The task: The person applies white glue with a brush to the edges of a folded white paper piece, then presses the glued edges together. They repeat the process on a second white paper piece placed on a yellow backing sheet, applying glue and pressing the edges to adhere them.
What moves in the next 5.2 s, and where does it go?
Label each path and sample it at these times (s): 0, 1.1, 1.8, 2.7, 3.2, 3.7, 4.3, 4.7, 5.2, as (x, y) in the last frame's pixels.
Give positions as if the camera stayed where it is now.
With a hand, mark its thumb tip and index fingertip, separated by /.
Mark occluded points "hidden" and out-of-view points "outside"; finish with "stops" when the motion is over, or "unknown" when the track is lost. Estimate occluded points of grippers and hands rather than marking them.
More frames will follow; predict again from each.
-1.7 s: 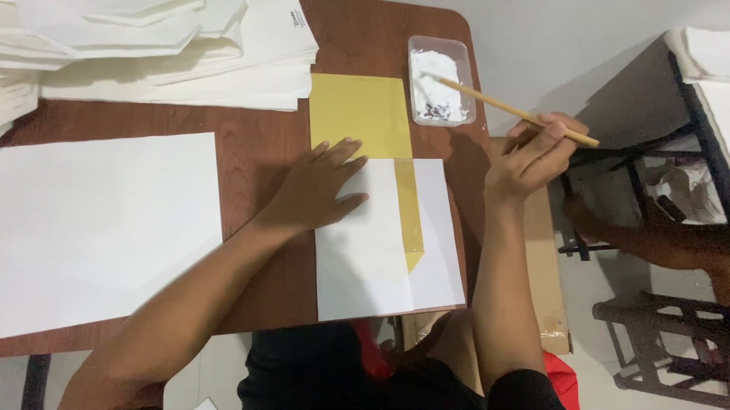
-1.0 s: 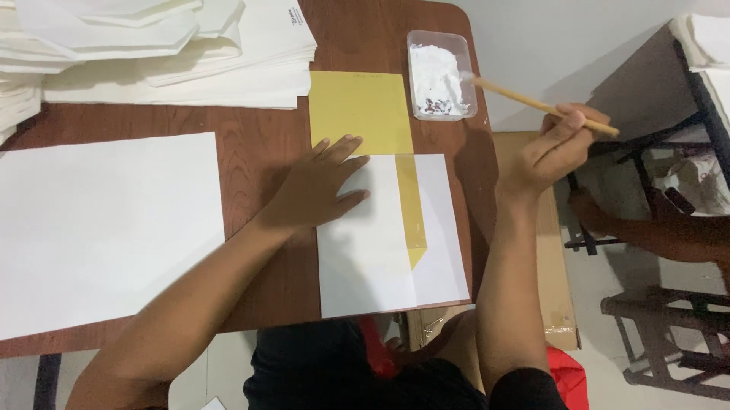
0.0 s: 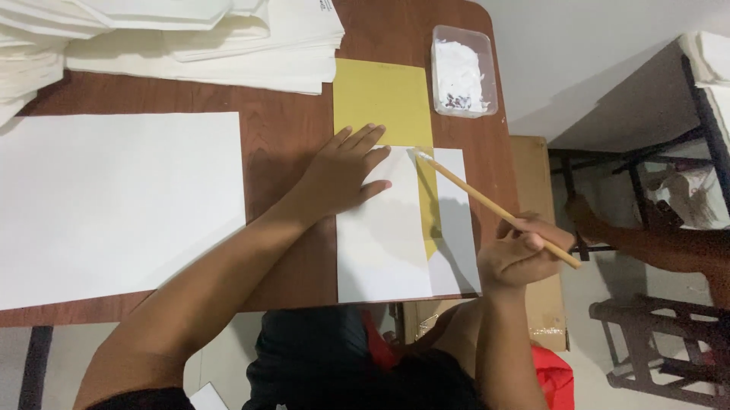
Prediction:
wooden-handled glue brush: (496, 208) (494, 205) (483, 211) (542, 107) (514, 211) (507, 228) (500, 109) (504, 169) (500, 193)
left hand: (387, 184)/(389, 151) (393, 194)/(395, 156) (392, 205)/(393, 156) (394, 208)/(394, 154) (391, 210)/(391, 154) stops
right hand: (547, 240)/(521, 222) (537, 227)/(512, 213) (523, 228)/(499, 219) (576, 108)/(559, 105) (561, 229)/(540, 218) (554, 240)/(532, 230) (544, 77)/(517, 91) (552, 165)/(532, 167) (544, 204)/(507, 196)

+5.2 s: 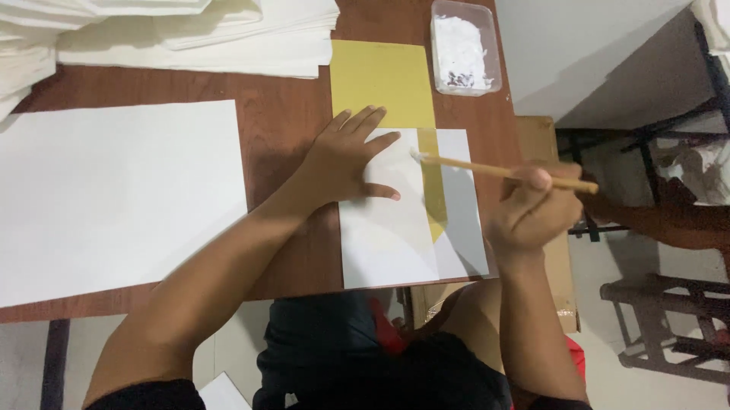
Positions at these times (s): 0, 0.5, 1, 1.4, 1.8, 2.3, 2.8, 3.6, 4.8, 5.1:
wooden-handled glue brush: (504, 172) (501, 180) (523, 214) (518, 213) (517, 220) (610, 268) (562, 165) (551, 209) (624, 138) (683, 28)
left hand: (397, 199)/(398, 138) (398, 201)/(401, 136) (401, 203)/(397, 132) (402, 202)/(398, 132) (397, 201)/(401, 134) (399, 200)/(401, 136) (405, 205)/(406, 139) (409, 202)/(398, 147) (420, 186)/(414, 114) (401, 178)/(404, 128)
right hand: (550, 181)/(511, 176) (541, 185)/(502, 197) (564, 218)/(534, 214) (556, 214)/(528, 215) (566, 234)/(531, 227) (653, 324)/(639, 333) (586, 204)/(573, 192) (552, 221)/(549, 212) (636, 161)/(643, 163) (708, 25)/(693, 24)

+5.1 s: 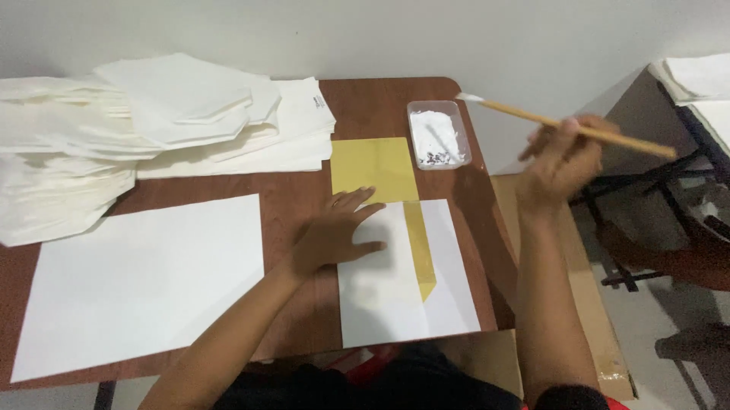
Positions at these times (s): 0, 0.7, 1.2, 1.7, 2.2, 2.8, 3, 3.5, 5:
wooden-handled glue brush: (561, 124) (505, 129) (493, 158) (474, 154) (447, 160) (470, 178) (472, 190) (477, 200) (501, 129)
left hand: (384, 245)/(383, 204) (380, 235)/(382, 200) (383, 251)/(382, 208) (386, 261)/(382, 205) stops
right hand: (576, 122)/(569, 121) (500, 121)/(491, 135) (524, 141)/(524, 145) (468, 142)/(471, 154) (441, 148)/(443, 159) (466, 173)/(473, 158) (442, 186)/(458, 200) (447, 194)/(463, 203) (497, 124)/(496, 129)

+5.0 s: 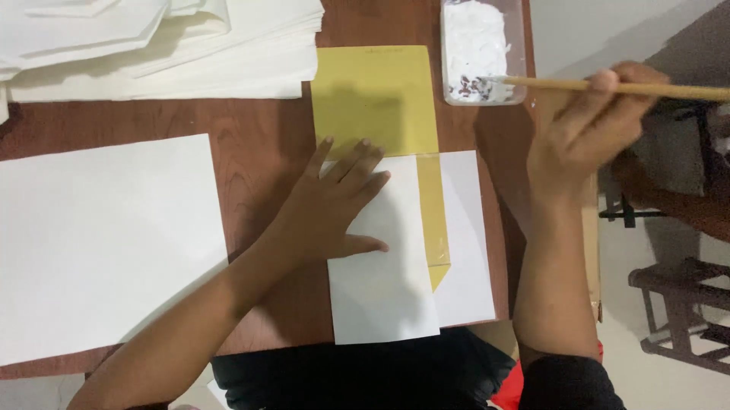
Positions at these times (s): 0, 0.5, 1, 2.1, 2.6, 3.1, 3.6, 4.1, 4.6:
wooden-handled glue brush: (610, 87) (620, 81) (566, 135) (537, 163) (520, 212) (524, 207) (547, 194) (568, 184) (623, 93)
left hand: (388, 248)/(381, 177) (390, 270)/(396, 183) (389, 257)/(391, 176) (394, 273)/(388, 169) stops
right hand: (609, 79)/(597, 82) (611, 74)/(596, 79) (591, 106)/(575, 123) (516, 163)/(511, 177) (473, 206)/(488, 225) (477, 203)/(482, 205) (499, 189)/(502, 198) (571, 178)/(567, 178) (619, 84)/(603, 88)

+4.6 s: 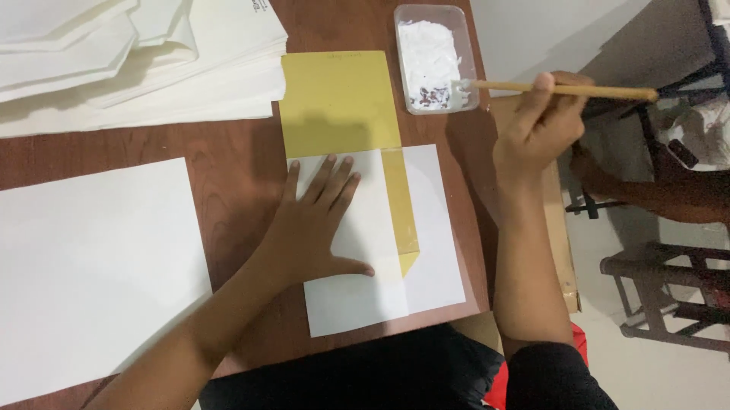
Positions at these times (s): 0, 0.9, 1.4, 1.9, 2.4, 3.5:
wooden-handled glue brush: (554, 89) (524, 122) (453, 141) (503, 161) (467, 236) (471, 230)
left hand: (375, 276)/(356, 174) (375, 278)/(368, 184) stops
right hand: (550, 81)/(539, 87) (554, 95)/(538, 107) (450, 121)/(447, 144) (493, 165)/(480, 176) (424, 234)/(439, 241) (429, 231)/(444, 236)

